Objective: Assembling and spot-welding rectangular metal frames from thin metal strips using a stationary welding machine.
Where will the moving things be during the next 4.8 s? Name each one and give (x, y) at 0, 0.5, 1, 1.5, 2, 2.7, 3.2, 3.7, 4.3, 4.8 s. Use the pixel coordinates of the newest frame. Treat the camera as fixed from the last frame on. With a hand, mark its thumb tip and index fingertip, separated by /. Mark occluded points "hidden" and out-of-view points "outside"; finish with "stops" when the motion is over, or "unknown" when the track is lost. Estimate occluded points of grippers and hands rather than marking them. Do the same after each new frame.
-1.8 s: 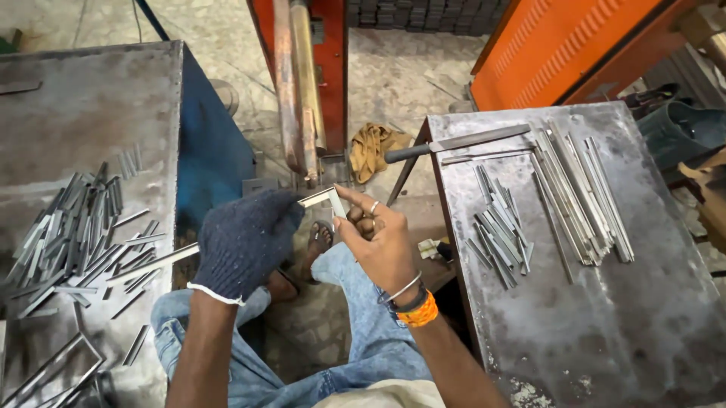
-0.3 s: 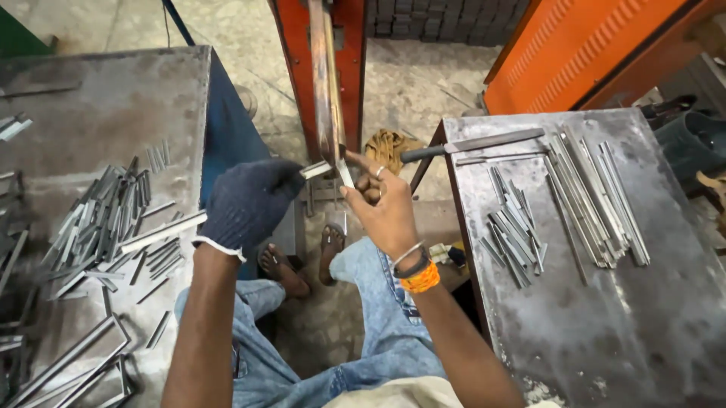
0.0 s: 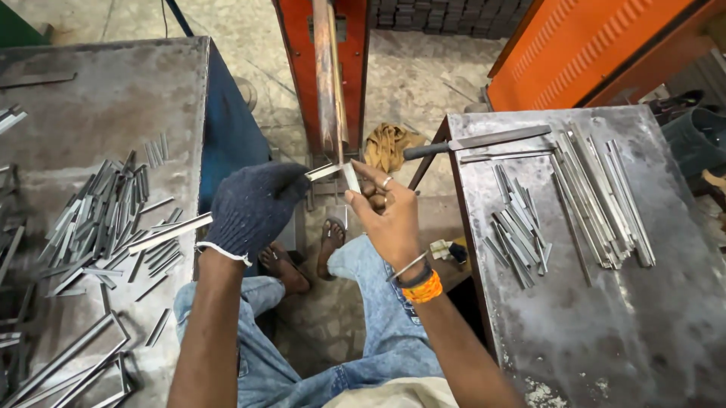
long metal strip (frame base): (233, 209) (231, 208) (231, 206) (240, 210) (440, 239) (545, 213) (544, 217) (460, 221) (455, 225) (436, 184)
short metal strip: (352, 180) (345, 179) (346, 183) (351, 181) hidden hidden hidden hidden hidden (544, 222)
short metal strip: hidden hidden hidden hidden hidden hidden hidden (379, 221) (330, 215) (331, 189)
left hand: (307, 184)/(302, 175) (307, 184)/(303, 173) (307, 185)/(306, 175) (308, 181)/(307, 172) (389, 254)/(388, 245) (435, 255)/(430, 233) (473, 268)/(469, 245) (386, 237)/(384, 216) (334, 225)/(330, 201) (334, 201)/(329, 180)
right hand: (347, 197)/(351, 163) (343, 195)/(344, 161) (343, 194)/(343, 163) (350, 192)/(366, 145) (470, 247)/(496, 217) (540, 236)/(546, 238) (530, 229)/(536, 235) (475, 227)/(469, 215) (445, 217)/(437, 195) (413, 183)/(395, 165)

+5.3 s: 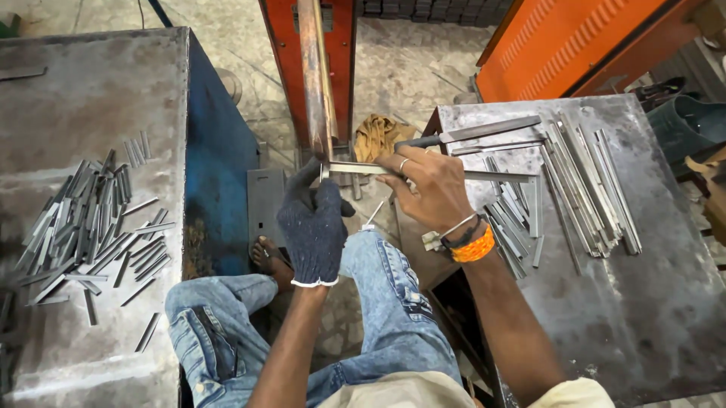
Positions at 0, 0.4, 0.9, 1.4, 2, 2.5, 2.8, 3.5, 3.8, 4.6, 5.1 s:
long metal strip (frame base): (431, 173) (435, 174) (428, 170) (432, 171) (440, 171) (431, 182) (425, 205) (403, 241) (386, 256) (298, 298) (308, 293)
short metal strip: (534, 207) (536, 206) (531, 198) (533, 207) (538, 205) (529, 216) (514, 235) (491, 265) (457, 310) (371, 382) (369, 395)
short metal strip: (324, 177) (330, 181) (325, 180) (327, 177) (333, 175) (327, 185) (391, 142) (341, 186) (352, 174) (282, 183) (310, 171)
long metal strip: hidden hidden hidden hidden hidden hidden hidden hidden (541, 188) (411, 263) (366, 272)
left hand: (329, 184)/(323, 163) (333, 183)/(327, 165) (335, 187)/(321, 161) (332, 182)/(323, 163) (336, 178)/(332, 164) (331, 198)/(312, 171) (394, 258)/(422, 271) (396, 225)/(402, 220) (376, 231)/(382, 232) (290, 265)/(279, 234) (304, 254)/(298, 222)
right hand: (383, 180)/(381, 164) (388, 176)/(384, 160) (382, 177)/(378, 162) (386, 176)/(380, 160) (389, 173)/(382, 156) (384, 185)/(383, 170) (411, 186)/(406, 190) (527, 228)/(529, 230) (550, 208)/(556, 203) (401, 245)/(406, 209) (352, 255)/(356, 213)

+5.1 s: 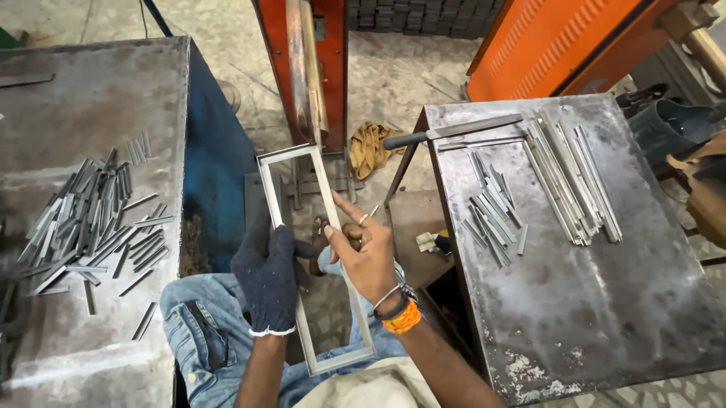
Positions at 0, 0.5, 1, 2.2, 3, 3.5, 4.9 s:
long metal strip (frame base): (286, 266) (280, 266) (280, 267) (301, 246) (408, 185) (411, 186) (236, 200)
short metal strip: (343, 360) (337, 360) (338, 361) (375, 333) (320, 176) (322, 175) (354, 215)
short metal strip: (287, 153) (280, 154) (284, 155) (284, 149) (502, 148) (503, 153) (123, 250)
long metal strip: (343, 249) (335, 250) (339, 247) (355, 226) (408, 136) (408, 136) (245, 262)
left hand: (282, 229)/(277, 202) (277, 230)/(271, 199) (276, 231)/(268, 202) (303, 225)/(277, 190) (322, 169)/(309, 150) (321, 165)/(309, 146) (251, 189)/(284, 192)
right hand: (329, 232)/(333, 195) (323, 235)/(325, 197) (329, 231)/(333, 197) (341, 213)/(343, 178) (359, 155)/(345, 140) (359, 153)/(345, 139) (346, 210)/(353, 181)

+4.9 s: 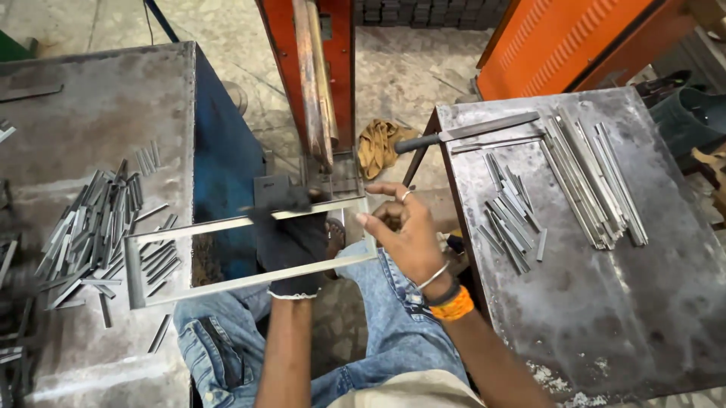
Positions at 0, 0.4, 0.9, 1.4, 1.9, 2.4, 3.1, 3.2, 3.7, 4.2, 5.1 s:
long metal strip (frame base): (250, 220) (224, 198) (204, 178) (195, 201) (65, 312) (52, 398) stops
short metal strip: (369, 227) (348, 200) (337, 191) (337, 197) hidden hidden hidden hidden hidden hidden hidden
short metal strip: (134, 272) (133, 270) (123, 259) (107, 275) hidden hidden hidden hidden hidden hidden hidden
long metal strip: (259, 279) (253, 261) (242, 249) (237, 262) (127, 337) (37, 399) stops
left hand: (263, 203)/(296, 205) (216, 181)/(255, 214) (212, 166)/(248, 202) (211, 171)/(245, 207) (110, 333)/(92, 354) (176, 316)/(163, 311) (391, 260)/(387, 248) (394, 261)/(389, 249) (402, 262)/(400, 250) (409, 270)/(406, 260) (418, 274)/(415, 262)
right hand: (361, 221)/(367, 191) (341, 186)/(343, 171) (331, 175)/(333, 158) (329, 185)/(349, 173) (325, 264)/(326, 261) (375, 262)/(377, 261) (540, 204)/(555, 194) (541, 206)/(558, 197) (543, 211)/(571, 207) (544, 216)/(560, 212) (544, 224)/(547, 221)

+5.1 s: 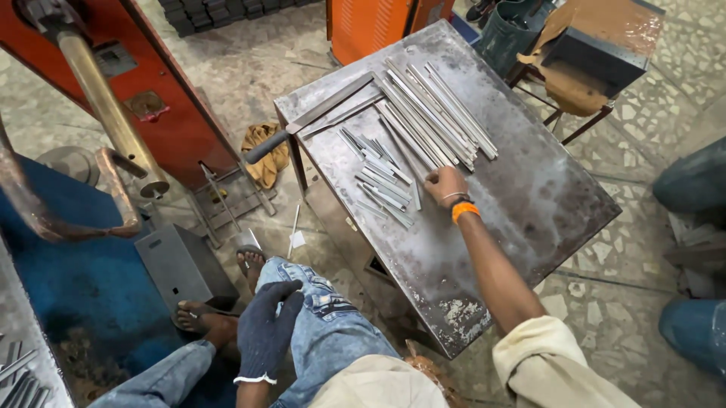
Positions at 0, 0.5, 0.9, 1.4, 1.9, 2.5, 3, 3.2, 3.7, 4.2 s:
long metal strip: (406, 150) (406, 152) (414, 152) (307, 204) (281, 235) (268, 260) (239, 291) (232, 300) (122, 326) outside
short metal strip: (416, 195) (416, 195) (416, 195) (416, 195) (417, 188) (430, 228) (433, 230) (435, 230) (334, 215) (150, 244)
left hand: (300, 297)/(296, 285) (303, 297)/(300, 285) (308, 296)/(305, 283) (310, 237)/(302, 219) (283, 241)/(291, 229) (270, 256)/(276, 248) (250, 273)/(255, 265) (246, 273)/(250, 262) (161, 282)/(156, 272) (65, 293)/(61, 284)
right hand: (426, 183)/(428, 179) (426, 182)/(438, 180) (441, 181)/(449, 180) (377, 235)/(376, 230) (411, 194)/(422, 193) (427, 235)/(435, 231) (435, 237)/(445, 229) (433, 238)/(447, 228) (315, 235)/(321, 214) (148, 254)/(145, 226)

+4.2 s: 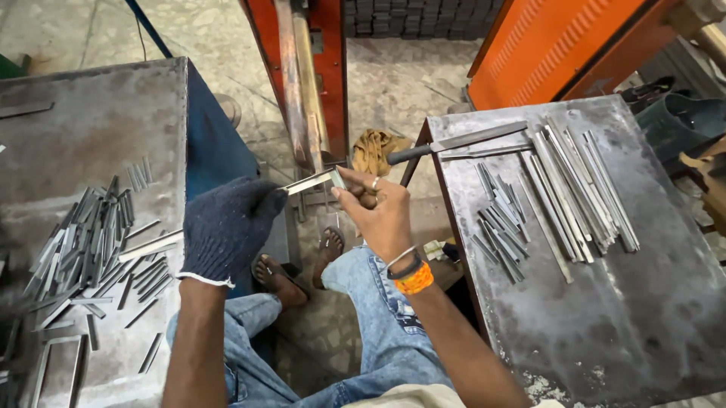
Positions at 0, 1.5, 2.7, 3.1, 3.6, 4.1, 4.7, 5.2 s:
long metal strip: (227, 215) (212, 218) (500, 250) (479, 245) (435, 218) (413, 179) (411, 175) (413, 173)
short metal strip: (339, 185) (322, 174) (556, 305) (543, 297) (516, 282) (512, 212) (510, 206) (507, 204)
short metal strip: hidden hidden hidden hidden (318, 212) (310, 179) (310, 175) (309, 173)
left hand: (283, 197)/(277, 190) (267, 196)/(259, 185) (384, 243)/(380, 236) (419, 250)/(413, 238) (322, 220)/(309, 199) (312, 186)/(309, 173) (311, 178)/(312, 169) (309, 179)/(307, 166)
right hand: (337, 192)/(340, 169) (320, 183)/(334, 141) (482, 243)/(481, 231) (460, 235)/(469, 231) (418, 216)/(419, 201) (379, 184)/(374, 166) (376, 178)/(369, 163) (372, 177)/(370, 162)

